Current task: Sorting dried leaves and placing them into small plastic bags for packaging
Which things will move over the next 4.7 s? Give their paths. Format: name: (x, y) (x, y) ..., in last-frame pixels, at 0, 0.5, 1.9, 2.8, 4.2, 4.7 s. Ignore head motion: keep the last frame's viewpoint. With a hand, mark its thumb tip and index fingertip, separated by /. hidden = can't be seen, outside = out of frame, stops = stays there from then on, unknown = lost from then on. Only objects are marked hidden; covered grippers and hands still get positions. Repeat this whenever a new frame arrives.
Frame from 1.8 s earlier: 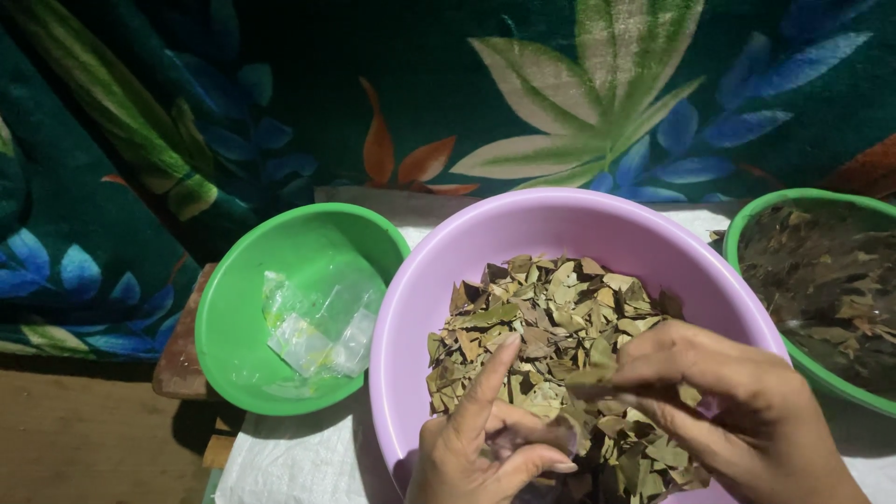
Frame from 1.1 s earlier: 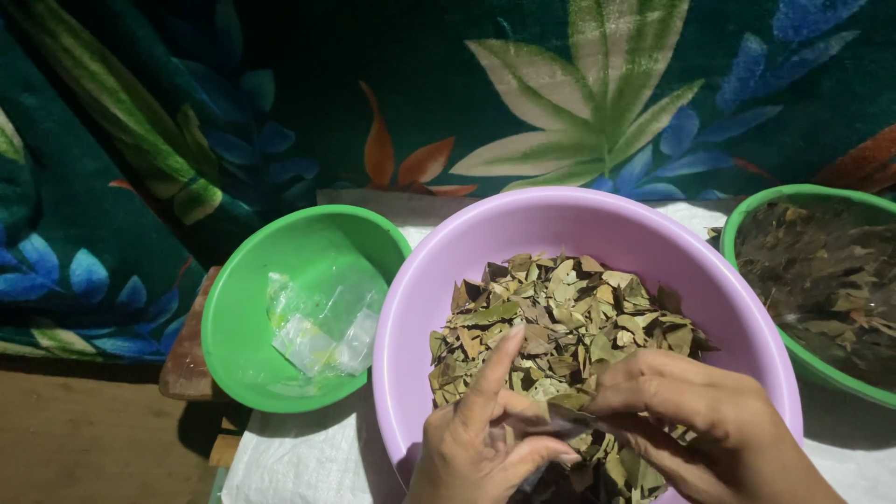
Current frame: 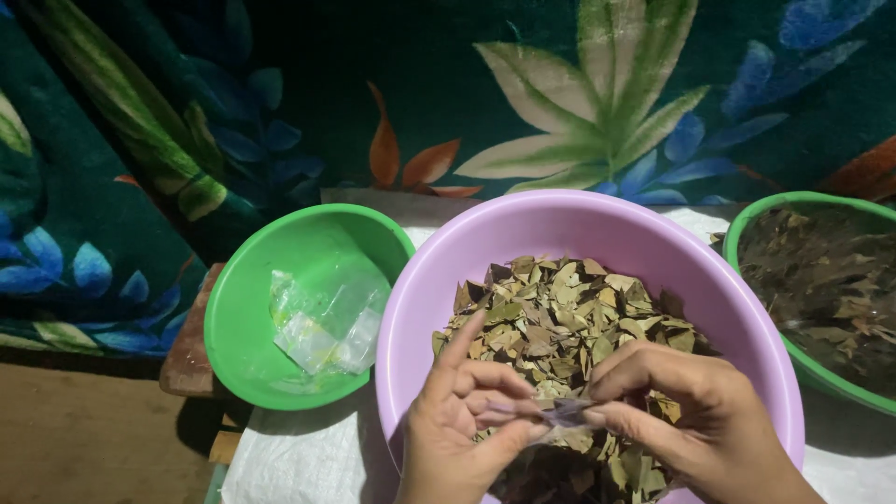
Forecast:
small clear plastic bag: (543, 420) (524, 429) (523, 395) (542, 379) (482, 361) (502, 370)
pinch of green dried leaves: hidden hidden (514, 397) (528, 382) (478, 374) (499, 377)
left hand: (543, 432)/(477, 313) (566, 442)/(506, 349) (555, 423)/(490, 312) (548, 415)/(494, 309) (499, 395)/(447, 300) (522, 398)/(520, 338)
right hand: (587, 416)/(592, 415) (560, 432)/(605, 424) (542, 400)/(552, 388) (537, 400)/(570, 373) (583, 357)/(586, 358) (568, 317)/(546, 285)

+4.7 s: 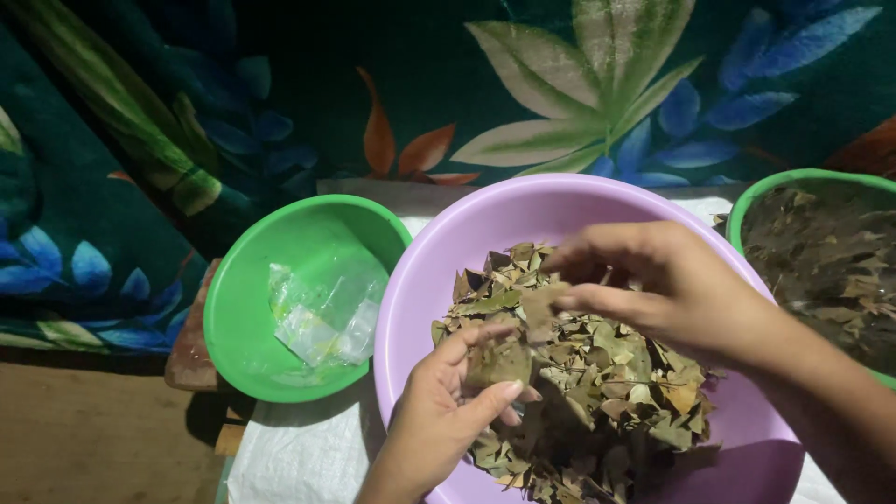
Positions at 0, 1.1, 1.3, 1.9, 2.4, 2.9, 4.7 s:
small clear plastic bag: (498, 358) (525, 372) (529, 370) (513, 369) (494, 371) (505, 362) (551, 401)
pinch of green dried leaves: (496, 365) (515, 378) (517, 376) (507, 369) hidden hidden hidden
brown dried leaf piece: (542, 309) (542, 341) (543, 345) (528, 357) hidden hidden hidden
left hand: (519, 386)/(516, 326) (533, 413)/(525, 350) (534, 407)/(523, 351) (530, 386)/(517, 331) (524, 377)/(487, 306) (505, 372)/(520, 362) (556, 406)/(559, 396)
right hand: (563, 304)/(540, 272) (558, 340)/(556, 344) (558, 349)/(571, 348) (546, 360)/(522, 316) (546, 379)/(533, 338) (556, 367)/(508, 340) outside

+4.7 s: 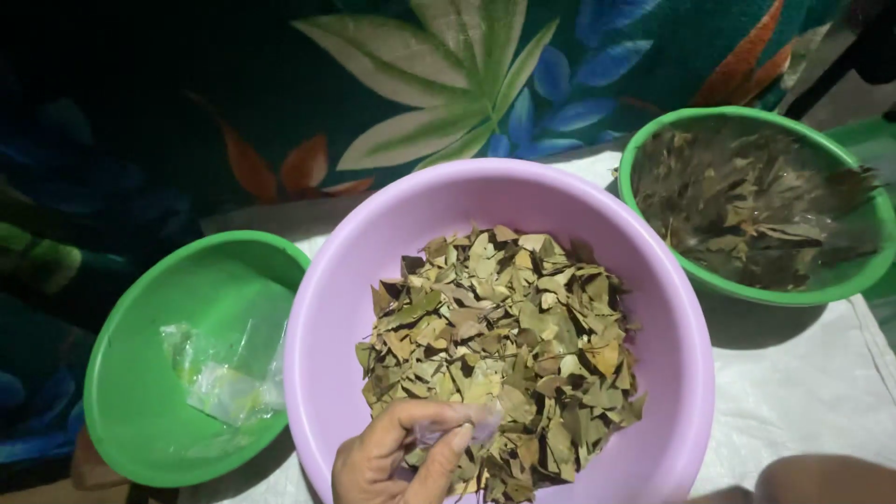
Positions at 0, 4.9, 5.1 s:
small clear plastic bag: (459, 423) (796, 220) (797, 225)
right hand: (617, 486)/outside (803, 193)/(801, 187) (810, 199)/(795, 194)

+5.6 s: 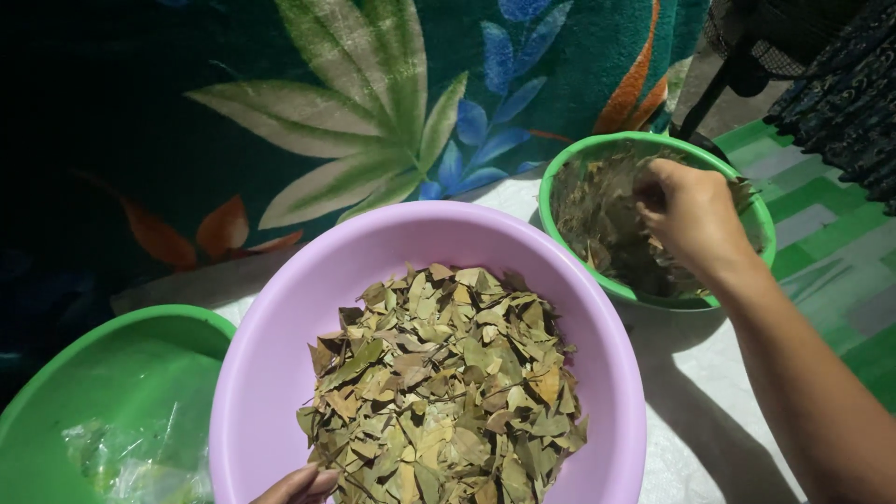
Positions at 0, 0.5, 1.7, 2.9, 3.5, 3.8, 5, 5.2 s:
right hand: (645, 208)/(639, 196) (631, 238)/(629, 228) (441, 465)/(337, 422) (420, 355)/(412, 365) (419, 366)/(419, 376) (439, 374)/(427, 374) (558, 403)/(546, 390) (578, 414)/(567, 407)

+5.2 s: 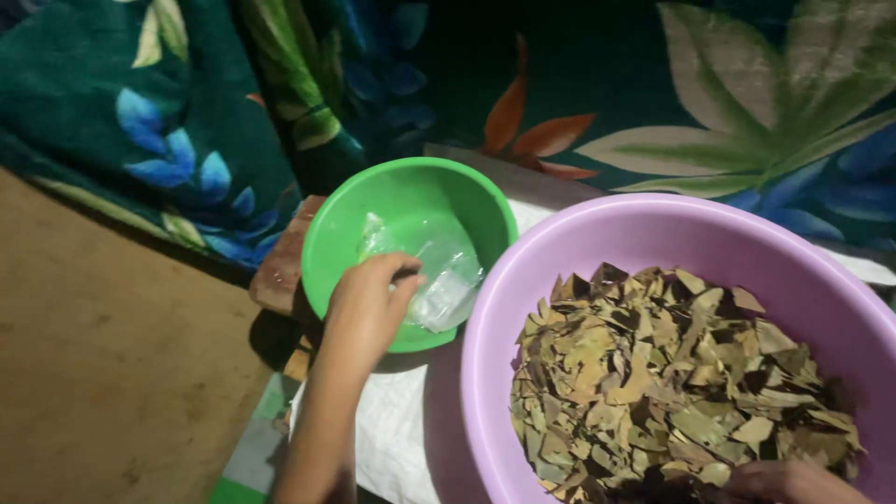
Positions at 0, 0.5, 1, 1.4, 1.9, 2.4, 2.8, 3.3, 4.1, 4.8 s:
small clear plastic bag: hidden (440, 257) (419, 235) (504, 290) (640, 458) (618, 426) (629, 429) (598, 414) (602, 425) (611, 443)
dark dried leaf piece: hidden hidden hidden hidden hidden (720, 448) (684, 408) (652, 421) (688, 409) (663, 450)
left hand: (422, 282)/(423, 269) (446, 269)/(421, 254) (415, 214)/(416, 211) (526, 273)/(512, 278) (662, 445)/(666, 403) (642, 418)/(612, 409) (645, 443)/(622, 421) (643, 458)/(613, 390) (609, 409)/(592, 405) (627, 441)/(595, 452)
right hand: outside/(717, 491) (710, 466)/(710, 466) (701, 481)/(684, 500) outside/(713, 489) (669, 486)/(664, 478) (738, 461)/(748, 459) (721, 429)/(720, 400) (678, 433)/(678, 424) (710, 426)/(722, 406) (680, 456)/(698, 461)

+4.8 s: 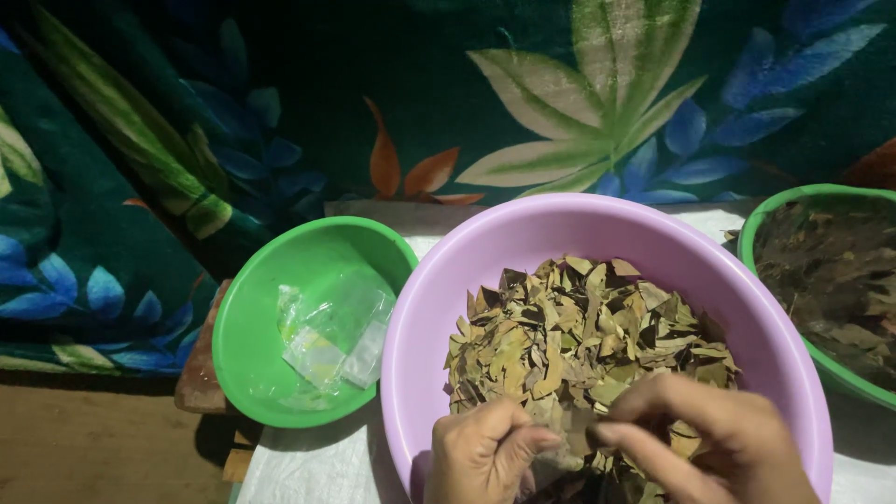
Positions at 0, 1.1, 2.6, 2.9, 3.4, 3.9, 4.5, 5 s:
small clear plastic bag: (543, 442) (552, 457) (518, 443) (533, 436) (520, 433) (547, 445) (534, 436) (549, 447)
dark dried leaf piece: (585, 433) (576, 446) (543, 408) (569, 415) (589, 430) (568, 421) hidden hidden
left hand: (553, 435)/(534, 456) (542, 434)/(550, 452) (507, 414)/(502, 402) (524, 425)/(505, 394) (516, 415)/(470, 369) (557, 435)/(485, 358) (566, 445)/(491, 343) (544, 427)/(498, 350)
right hand: (599, 433)/(616, 433) (587, 456)/(598, 450) (563, 431)/(560, 417) (594, 419)/(586, 412) (623, 436)/(611, 424) (587, 431)/(583, 417) (565, 457)/(553, 449) (591, 450)/(551, 441)

